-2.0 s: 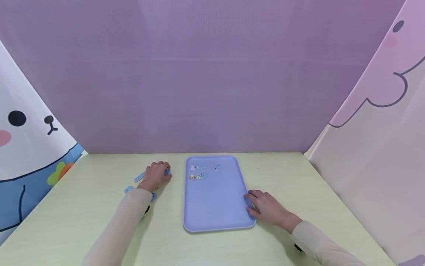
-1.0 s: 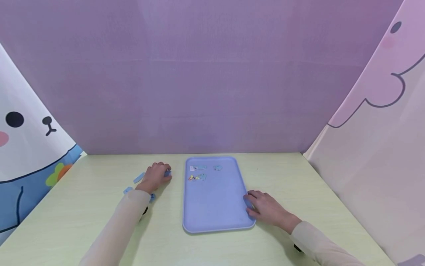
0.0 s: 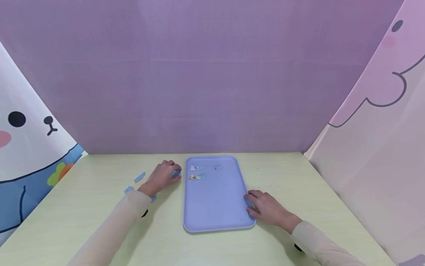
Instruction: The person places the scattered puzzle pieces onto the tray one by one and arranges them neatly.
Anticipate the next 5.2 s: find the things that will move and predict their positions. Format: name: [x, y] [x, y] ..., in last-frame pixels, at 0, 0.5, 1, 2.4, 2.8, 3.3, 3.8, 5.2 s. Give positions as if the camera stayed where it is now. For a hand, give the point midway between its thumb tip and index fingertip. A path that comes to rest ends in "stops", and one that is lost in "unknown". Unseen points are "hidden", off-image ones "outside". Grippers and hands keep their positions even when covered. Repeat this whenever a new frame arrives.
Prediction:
small light blue puzzle piece: [176, 174] [189, 176] [203, 178] [220, 173] stops
left hand: [179, 175] [192, 178] [206, 180] [221, 174] [222, 175] [222, 175] [222, 175] [203, 184]

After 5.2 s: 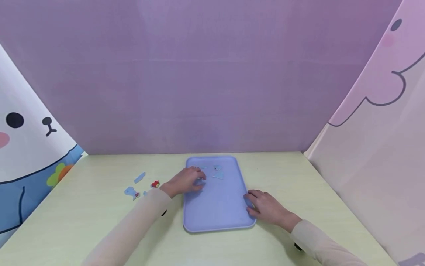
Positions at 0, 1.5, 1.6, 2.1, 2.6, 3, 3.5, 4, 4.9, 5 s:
red and yellow puzzle piece: [155, 184] [155, 184] [155, 184] [155, 184] [155, 184] [154, 183] [154, 184] [162, 183] [184, 187] [186, 188]
left hand: [202, 184] [158, 187] [157, 187] [156, 188] [156, 187] [155, 187] [155, 187] [163, 186] [185, 190] [187, 190]

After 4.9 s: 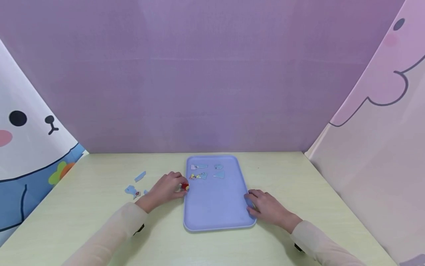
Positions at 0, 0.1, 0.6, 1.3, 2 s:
red and yellow puzzle piece: [185, 186] [187, 187] [194, 186] stops
left hand: [186, 190] [187, 190] [194, 190] stops

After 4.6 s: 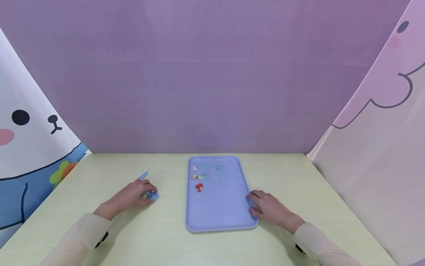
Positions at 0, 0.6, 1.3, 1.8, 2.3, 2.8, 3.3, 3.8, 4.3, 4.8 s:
wide blue puzzle piece with dark mark: [153, 196] [153, 196] [152, 196] [153, 195] [157, 193] [167, 192] [180, 191] [195, 190] [206, 189] [215, 186]
left hand: [152, 198] [153, 198] [153, 199] [154, 198] [158, 195] [169, 194] [182, 193] [196, 192] [207, 191] [217, 188]

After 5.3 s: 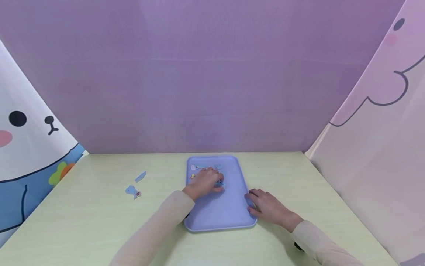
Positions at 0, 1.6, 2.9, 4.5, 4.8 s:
left hand: [221, 187] [224, 186] [205, 190] [158, 195] [148, 194]

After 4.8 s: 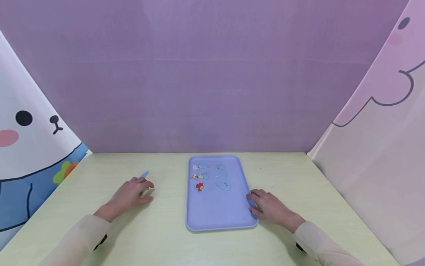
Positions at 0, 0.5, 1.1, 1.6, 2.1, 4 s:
left hand: [150, 194] [140, 194] [134, 192] [133, 191] [133, 191] [130, 192]

